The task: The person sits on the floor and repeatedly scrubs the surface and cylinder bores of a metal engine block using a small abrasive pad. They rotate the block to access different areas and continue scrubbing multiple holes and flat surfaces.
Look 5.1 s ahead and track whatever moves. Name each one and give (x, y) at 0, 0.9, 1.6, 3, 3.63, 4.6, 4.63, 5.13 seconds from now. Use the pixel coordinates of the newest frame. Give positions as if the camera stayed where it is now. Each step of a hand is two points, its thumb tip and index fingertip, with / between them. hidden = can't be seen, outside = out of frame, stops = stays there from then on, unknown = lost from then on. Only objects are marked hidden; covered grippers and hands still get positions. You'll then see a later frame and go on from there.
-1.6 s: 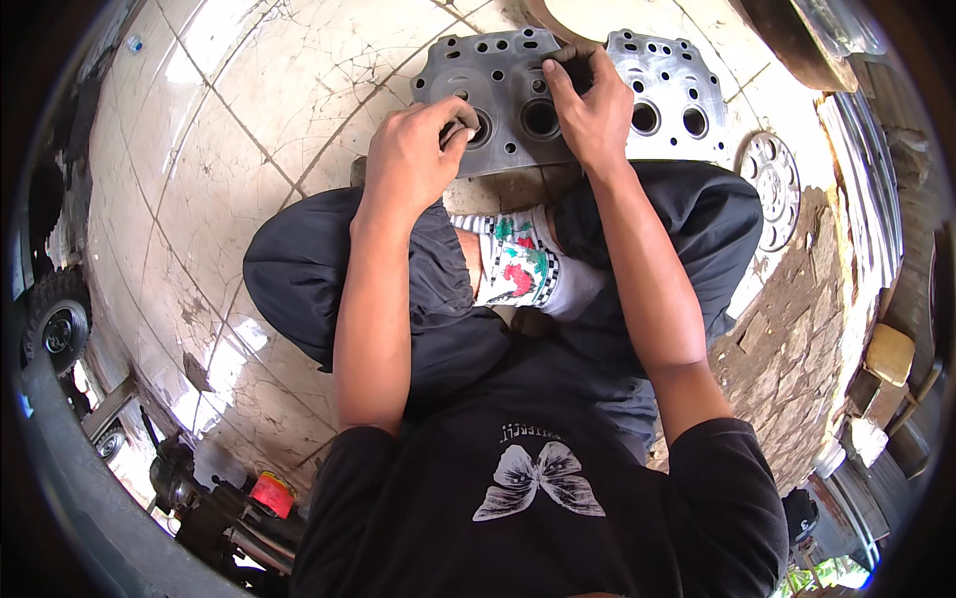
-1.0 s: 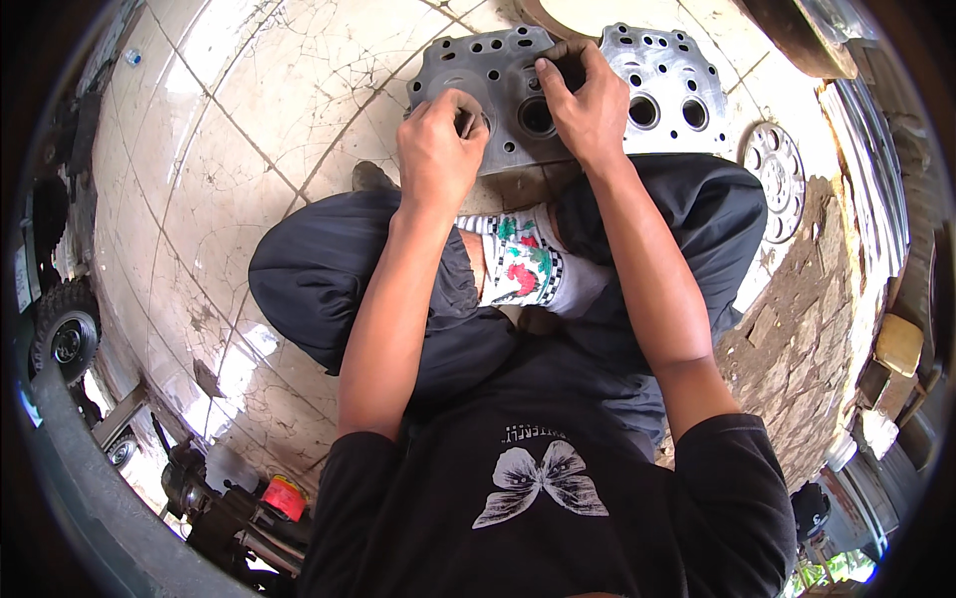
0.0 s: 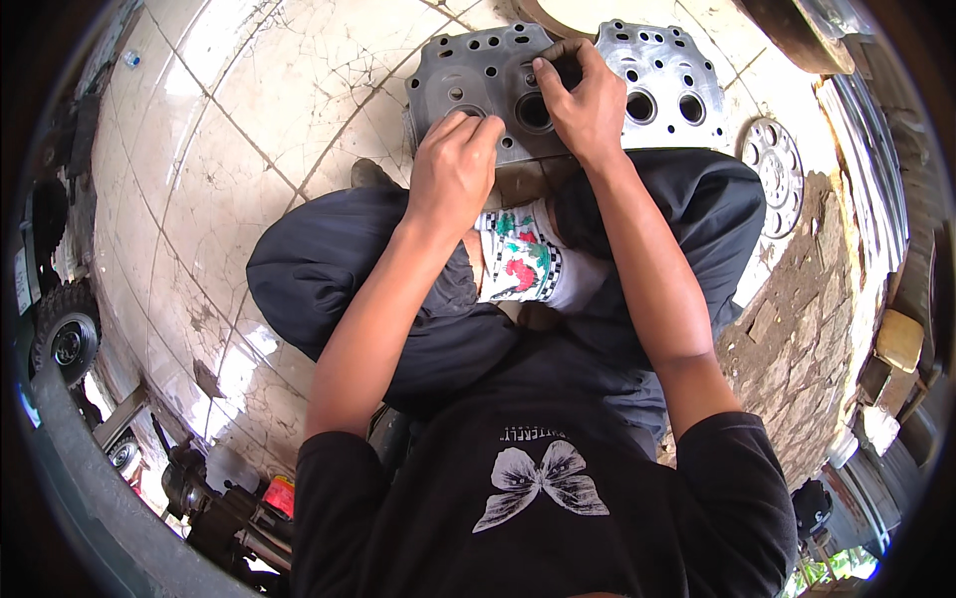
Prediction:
brown abrasive pad: (568, 69) (565, 68) (564, 71) (555, 70) (553, 68) (481, 135) (482, 135) (494, 119)
left hand: (486, 139)/(493, 127) (485, 141)/(495, 136) (478, 151)/(492, 144) (470, 153)/(487, 145) (425, 123)/(433, 116) (478, 98)/(483, 73) (480, 98)/(485, 73) (498, 101)/(473, 71)
right hand: (537, 62)/(551, 61) (534, 62)/(550, 60) (533, 66)/(548, 62) (527, 67)/(542, 62) (527, 63)/(541, 61) (500, 110)/(493, 85) (500, 111)/(493, 86) (512, 103)/(501, 94)

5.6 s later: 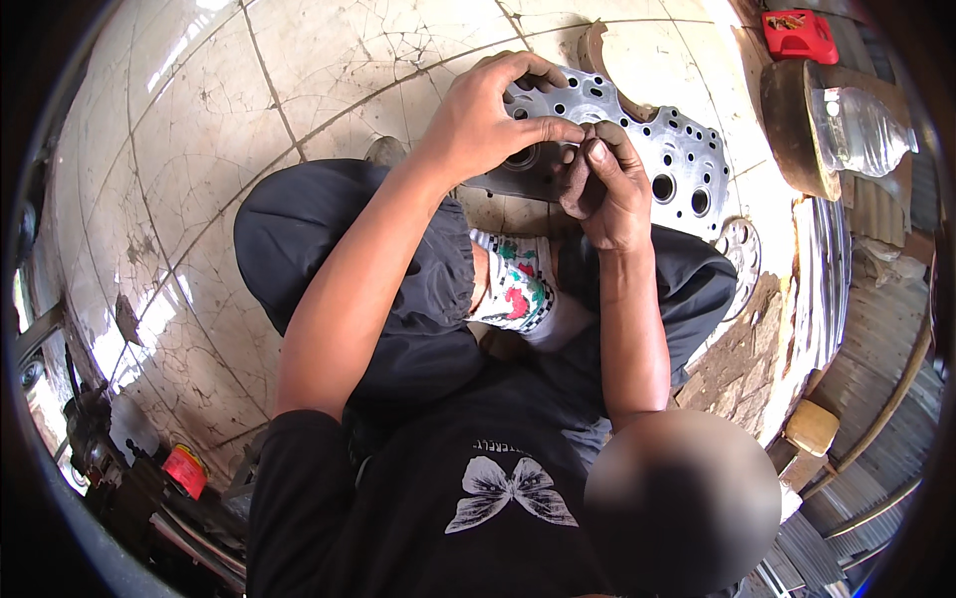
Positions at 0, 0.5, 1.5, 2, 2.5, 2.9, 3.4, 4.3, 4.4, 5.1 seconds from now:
brown abrasive pad: (578, 176) (579, 157) (548, 160) (541, 153) (543, 139) (543, 150) (599, 162) (568, 133) (575, 147) (561, 135)
left hand: (575, 141)/(559, 88) (508, 81)/(475, 65) (505, 62)/(513, 95) (504, 63)/(509, 95) (503, 64)/(507, 92) (508, 65)/(506, 94) (519, 49)/(493, 51) (514, 73)/(497, 90) stops
right hand: (589, 145)/(584, 130) (550, 155)/(554, 145) (528, 165)/(549, 155) (522, 155)/(548, 155) (521, 135)/(545, 136) (523, 148)/(542, 151) (575, 157)/(606, 172) (543, 134)/(576, 130) (547, 146)/(577, 141) (532, 135)/(561, 132)

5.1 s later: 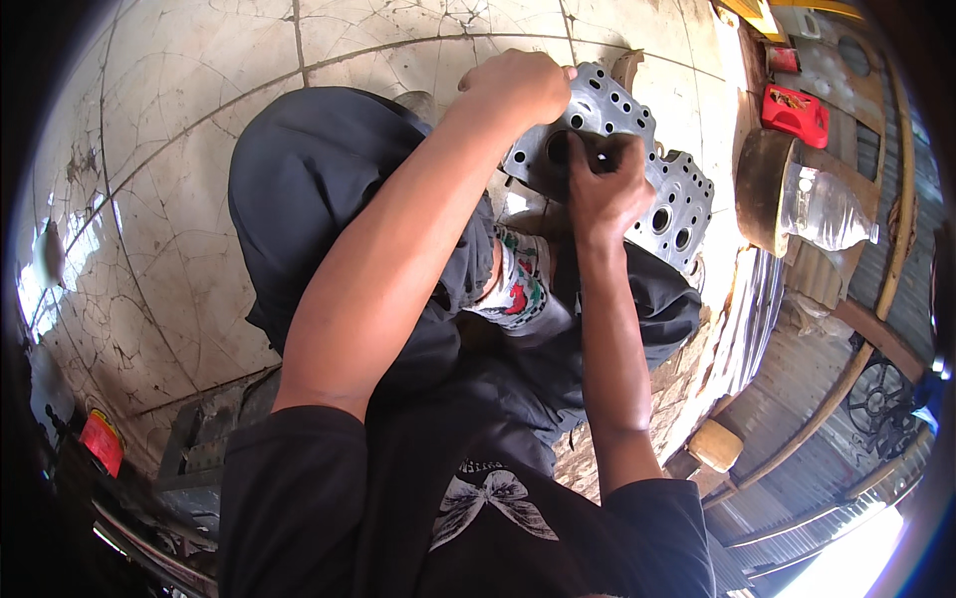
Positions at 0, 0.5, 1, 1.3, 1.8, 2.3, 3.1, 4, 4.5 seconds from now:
brown abrasive pad: (596, 148) (595, 163) (635, 212) (630, 214) (625, 216) (584, 221) (585, 222) (583, 219) (593, 244)
left hand: (567, 70)/(529, 87) (573, 76)/(533, 84) (614, 200)/(613, 176) (617, 192)/(611, 175) (630, 185)/(631, 177) (617, 203)/(624, 184) (620, 194)/(624, 184) (625, 204)/(623, 193) (622, 220)/(619, 210)
right hand: (568, 139)/(597, 146) (573, 151)/(602, 156) (622, 197)/(649, 211) (614, 200)/(642, 205) (632, 207)/(624, 194) (625, 208)/(622, 196) (623, 211)/(623, 205) (634, 227)/(618, 191) (637, 232)/(603, 195)

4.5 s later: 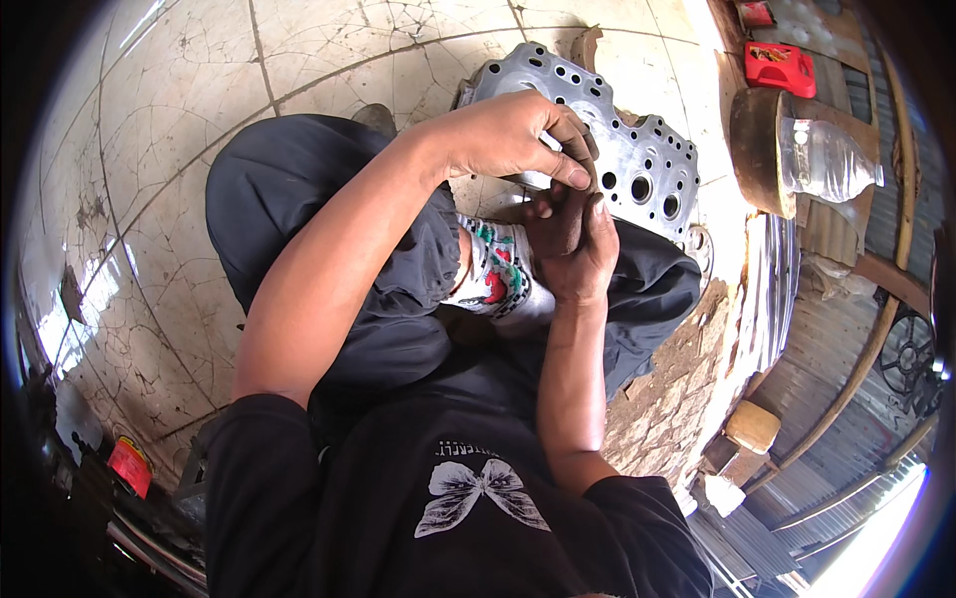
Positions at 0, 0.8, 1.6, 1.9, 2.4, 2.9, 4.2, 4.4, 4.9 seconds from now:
brown abrasive pad: (560, 220) (580, 205) (582, 192) (583, 162) (562, 149) (559, 135) (543, 128) (543, 128) (531, 130)
left hand: (583, 188)/(582, 180) (578, 179)/(581, 166) (592, 158)/(590, 143) (557, 91)/(554, 80) (520, 62)/(487, 72) (523, 63)/(499, 81) stops
right hand: (604, 200)/(566, 170) (578, 187)/(577, 187) (591, 169)/(588, 160) (560, 148)/(574, 142) (543, 142)/(557, 140) (540, 132)/(551, 124) (531, 125)/(534, 113) (530, 121)/(536, 111) (513, 127)/(521, 114)

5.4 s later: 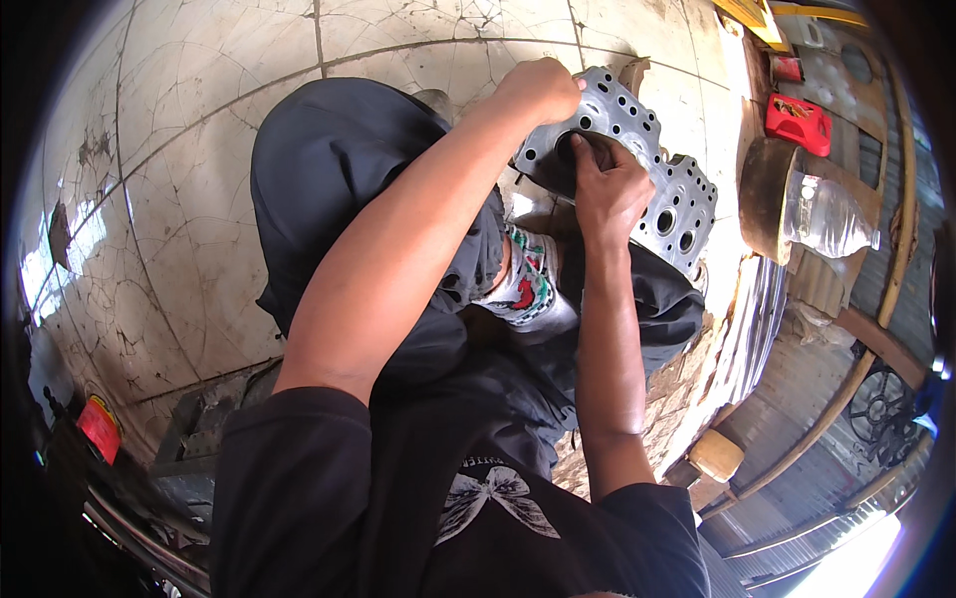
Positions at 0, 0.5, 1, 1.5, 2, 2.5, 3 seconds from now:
brown abrasive pad: (596, 151) (581, 150) (577, 156) (583, 174) (644, 224) (638, 211) (632, 207)
left hand: (583, 82)/(551, 94) (586, 82)/(552, 92) (581, 77)/(549, 88) (581, 78)/(547, 89) (578, 163)/(551, 66) (551, 141)/(538, 59) (570, 120)/(534, 65)
right hand: (582, 140)/(590, 135) (563, 144)/(573, 139) (565, 157)/(569, 148) (567, 176)/(568, 164) (637, 202)/(636, 201) (627, 189)/(627, 191) (620, 186)/(623, 190)

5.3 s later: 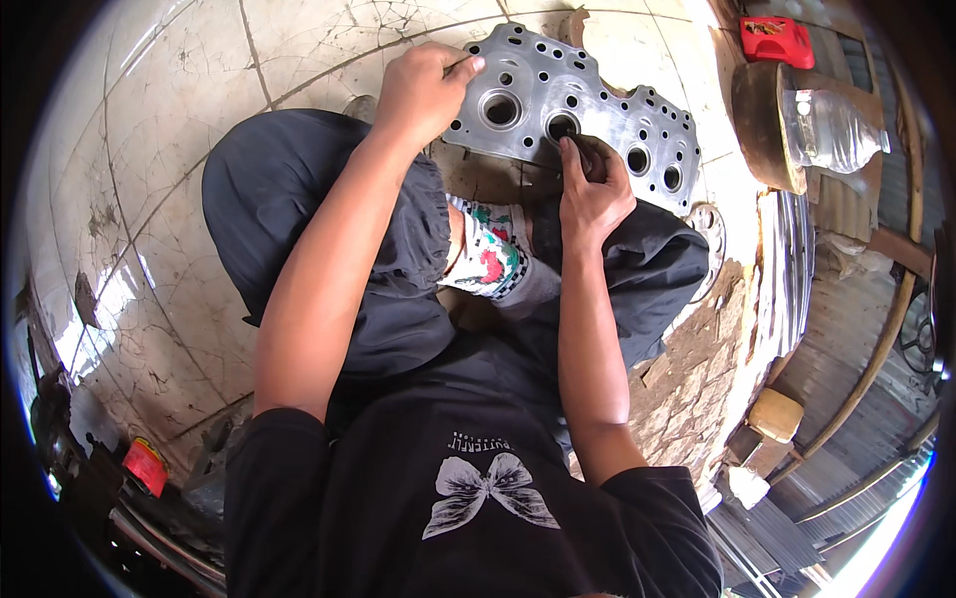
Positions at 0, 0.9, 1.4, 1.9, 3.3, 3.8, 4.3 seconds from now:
brown abrasive pad: (589, 158) (547, 113) (546, 111) (531, 94) (547, 178) stops
left hand: (487, 68)/(472, 59) (470, 75)/(460, 57) (467, 80)/(454, 60) (462, 75)/(451, 45) (539, 156)/(540, 145) (553, 149)/(554, 146) (549, 155)/(552, 148)
right hand: (570, 142)/(583, 143) (525, 102)/(541, 107) (523, 105)/(537, 100) (513, 93)/(524, 85) (543, 168)/(542, 160) (547, 163)/(551, 158) (537, 175)/(546, 157)

